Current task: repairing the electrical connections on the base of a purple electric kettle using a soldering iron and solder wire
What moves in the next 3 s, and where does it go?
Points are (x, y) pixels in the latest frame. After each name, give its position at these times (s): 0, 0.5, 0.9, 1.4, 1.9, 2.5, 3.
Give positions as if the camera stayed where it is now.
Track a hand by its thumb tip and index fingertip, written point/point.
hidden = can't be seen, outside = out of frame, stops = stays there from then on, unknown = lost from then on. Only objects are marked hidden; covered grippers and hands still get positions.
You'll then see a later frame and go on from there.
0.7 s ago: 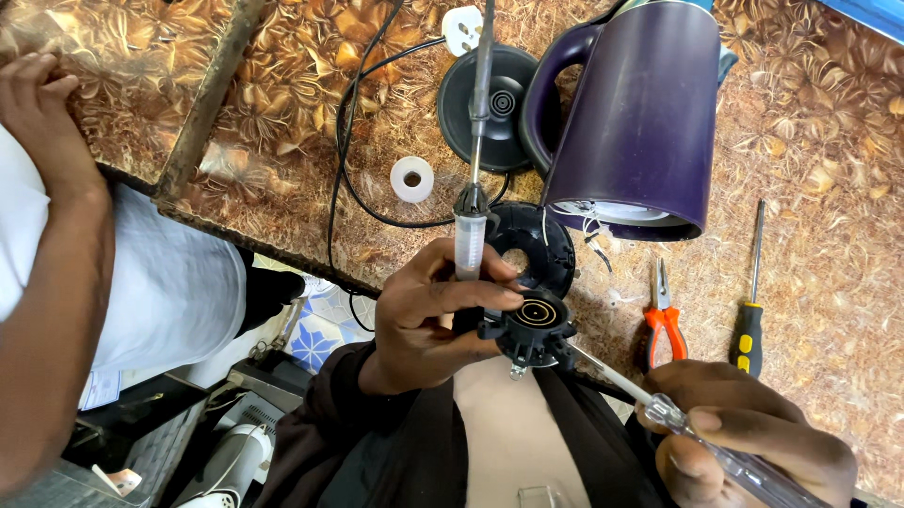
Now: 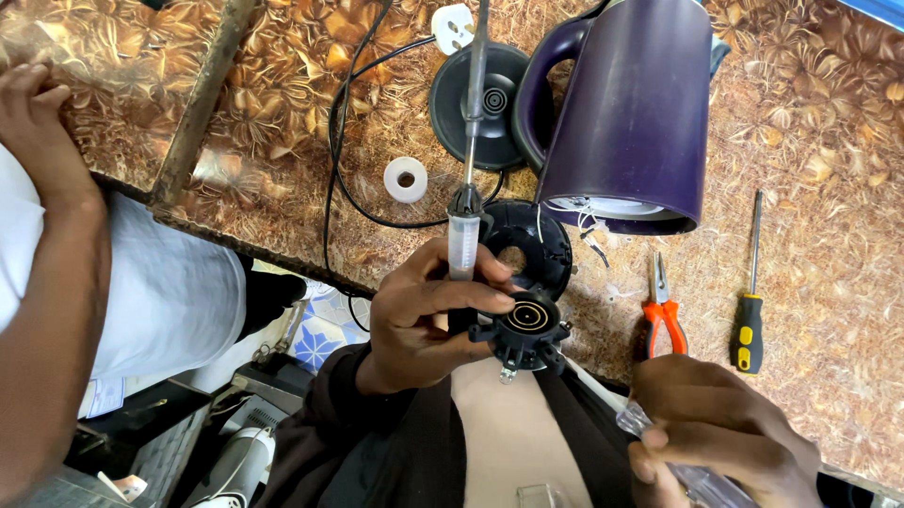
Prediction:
soldering iron with translucent handle: (466, 202) (468, 203) (468, 204) (467, 205) (450, 215) (452, 225) (459, 223)
clear tester screwdriver: (653, 436) (650, 439) (645, 444) (646, 438) (727, 433) (687, 427) (701, 413)
right hand: (643, 445)/(659, 436) (637, 442)/(654, 438) (634, 449)/(647, 448) (633, 444)/(647, 441) (743, 452)/(748, 422) (673, 433)/(679, 404) (697, 428)/(692, 395)

